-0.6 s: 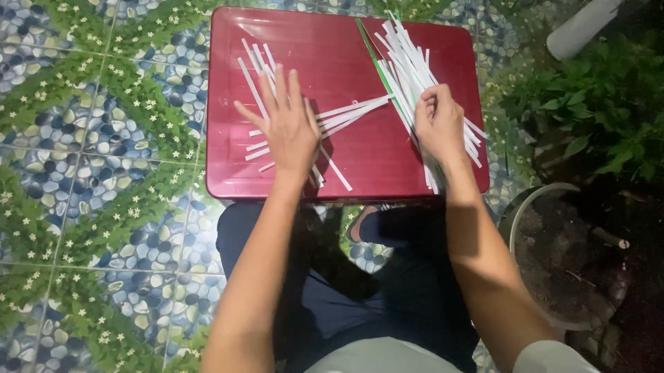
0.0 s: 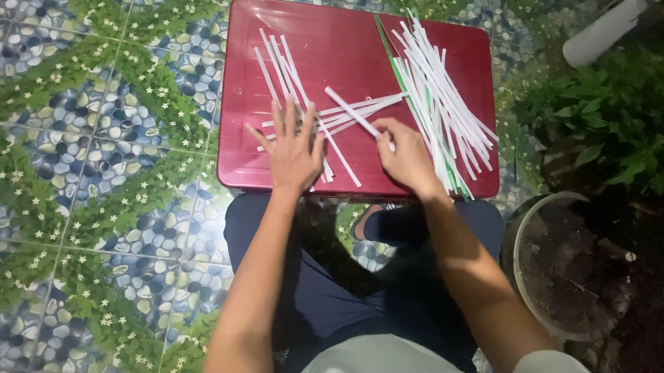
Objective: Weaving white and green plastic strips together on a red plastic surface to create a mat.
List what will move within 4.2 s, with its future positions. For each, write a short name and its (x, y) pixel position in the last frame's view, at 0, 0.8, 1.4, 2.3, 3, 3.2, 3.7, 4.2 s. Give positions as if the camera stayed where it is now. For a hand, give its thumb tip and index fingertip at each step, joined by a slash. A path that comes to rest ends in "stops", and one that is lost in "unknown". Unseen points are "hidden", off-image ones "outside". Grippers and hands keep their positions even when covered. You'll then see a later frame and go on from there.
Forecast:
white plastic strip: (386, 141) (449, 164) (425, 168) (409, 94) (413, 109) (412, 117) (391, 117) (400, 126)
left hand: (322, 132)/(312, 103) (333, 139)/(323, 113) stops
right hand: (380, 138)/(369, 127) (436, 155)/(433, 149) (423, 159)/(419, 151) (392, 103)/(392, 81) (397, 100)/(395, 90) (389, 97)/(393, 97) (373, 104)/(378, 111) (383, 103)/(386, 116)

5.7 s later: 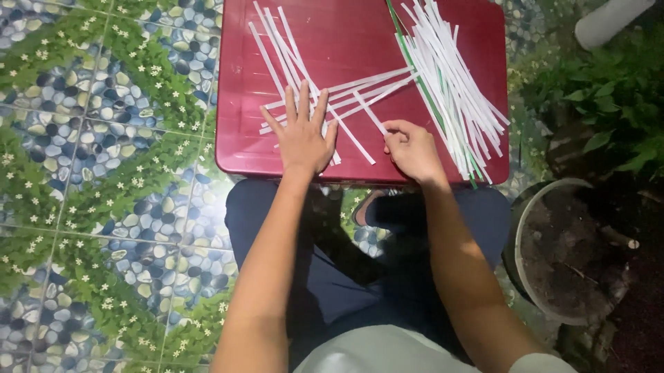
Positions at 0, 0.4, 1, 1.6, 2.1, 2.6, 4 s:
white plastic strip: (399, 150) (405, 140) (404, 142) (390, 146) (390, 148) (395, 142) (373, 118)
right hand: (389, 137)/(384, 128) (384, 125)/(380, 120) (386, 128)/(380, 125) (380, 133)/(373, 121) (381, 135)/(372, 123) (385, 131)/(374, 122) (363, 116)/(364, 103)

